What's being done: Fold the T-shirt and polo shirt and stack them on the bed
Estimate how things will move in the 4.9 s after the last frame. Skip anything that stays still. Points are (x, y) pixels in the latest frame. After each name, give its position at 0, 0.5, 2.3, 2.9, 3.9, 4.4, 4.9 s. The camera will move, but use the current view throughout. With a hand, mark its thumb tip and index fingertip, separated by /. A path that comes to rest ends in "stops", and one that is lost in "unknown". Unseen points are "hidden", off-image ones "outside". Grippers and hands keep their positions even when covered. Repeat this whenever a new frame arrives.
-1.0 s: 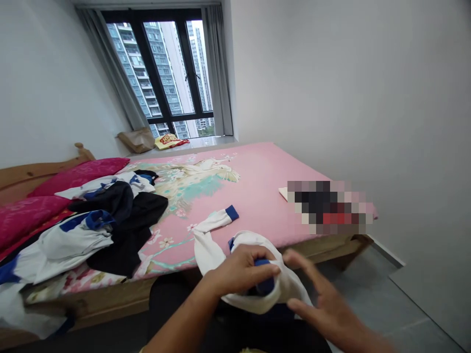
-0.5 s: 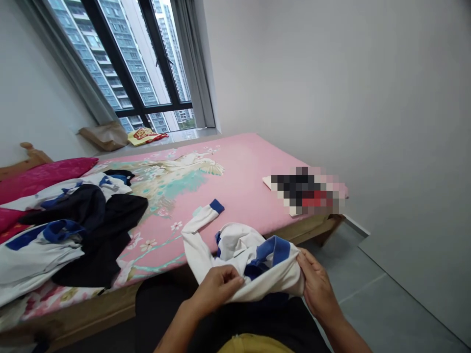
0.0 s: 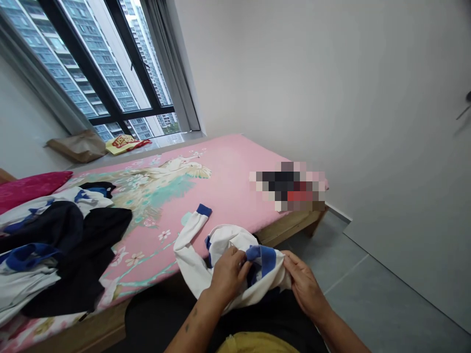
white and blue long-sleeved polo shirt: (239, 263) (239, 264) hidden (224, 265) (245, 267) (224, 216) (198, 210)
left hand: (250, 261)/(247, 262) (237, 236)/(246, 238) unknown
right hand: (283, 256)/(273, 254) (266, 269)/(265, 264) unknown

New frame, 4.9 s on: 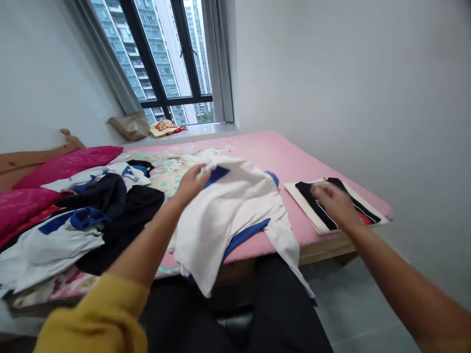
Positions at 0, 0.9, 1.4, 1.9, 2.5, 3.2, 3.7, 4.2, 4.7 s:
white and blue long-sleeved polo shirt: (230, 211) (233, 218) (226, 220) (224, 213) (224, 215) (223, 218) (218, 228) (219, 231) (219, 236)
left hand: (205, 188)/(202, 184) (176, 227)/(174, 232) (165, 192)/(167, 197) (173, 223)/(171, 225) (187, 256)/(187, 249) (183, 267)/(185, 254) (173, 316)/(175, 300) (172, 321)/(174, 304) (163, 338)/(167, 323)
right hand: (315, 190)/(312, 189) (303, 267)/(304, 269) unknown

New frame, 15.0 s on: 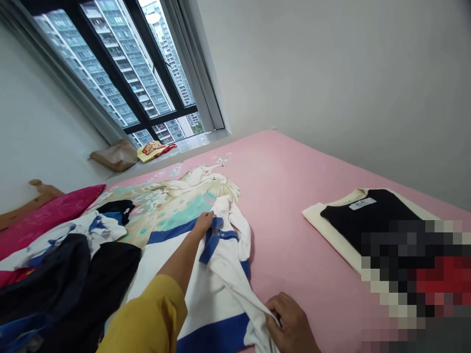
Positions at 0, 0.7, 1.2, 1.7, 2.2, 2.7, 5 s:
white and blue long-sleeved polo shirt: (202, 284) (219, 272) (213, 284) (213, 282) (208, 292) (226, 275) (214, 276)
left hand: (215, 213)/(214, 219) (218, 202)/(221, 203) (240, 233)/(247, 220) (216, 182)/(211, 182) (204, 238)/(202, 242) (237, 188)/(240, 193) outside
right hand: (271, 312)/(272, 319) (277, 314)/(281, 319) (278, 318)/(279, 321) (276, 311)/(276, 317) (278, 309)/(281, 319) (290, 310)/(290, 318) (264, 205)/(265, 200)

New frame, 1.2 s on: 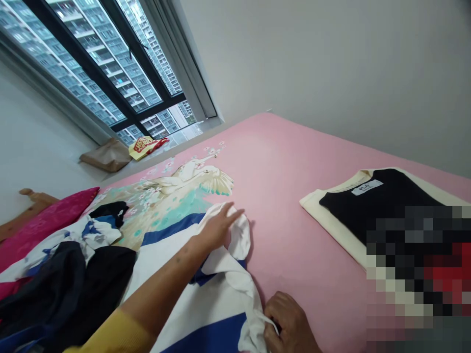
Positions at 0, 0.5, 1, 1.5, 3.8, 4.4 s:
white and blue long-sleeved polo shirt: (200, 292) (200, 290) (197, 300) (214, 283) (207, 278) (205, 277)
left hand: (231, 232)/(238, 217) (202, 178)/(197, 178) (194, 240)/(192, 244) (223, 184)/(228, 188) outside (146, 252)/(150, 245)
right hand: (272, 323)/(273, 327) (270, 315)/(270, 323) (273, 314)/(275, 324) (285, 315)/(285, 322) (258, 198)/(259, 192) (248, 220)/(248, 212)

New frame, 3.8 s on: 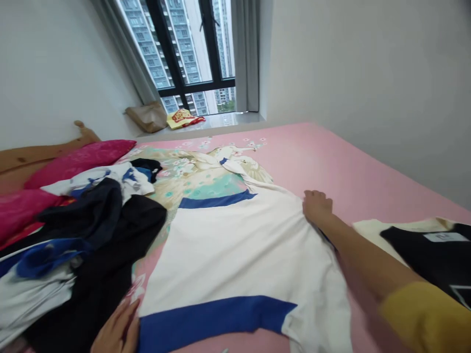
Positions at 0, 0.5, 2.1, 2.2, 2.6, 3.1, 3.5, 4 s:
white and blue long-sleeved polo shirt: (239, 255) (232, 254) (238, 252) (237, 251) (235, 245) (236, 253) (239, 253) (243, 264)
left hand: (136, 318)/(140, 302) (182, 211)/(185, 206) unknown
right hand: (305, 200)/(306, 196) (289, 218)/(288, 210) (290, 214)/(288, 208) (291, 214)/(289, 208) (291, 244)/(290, 228) (366, 298)/(362, 284) (340, 249)/(344, 254) (357, 283)/(356, 272)

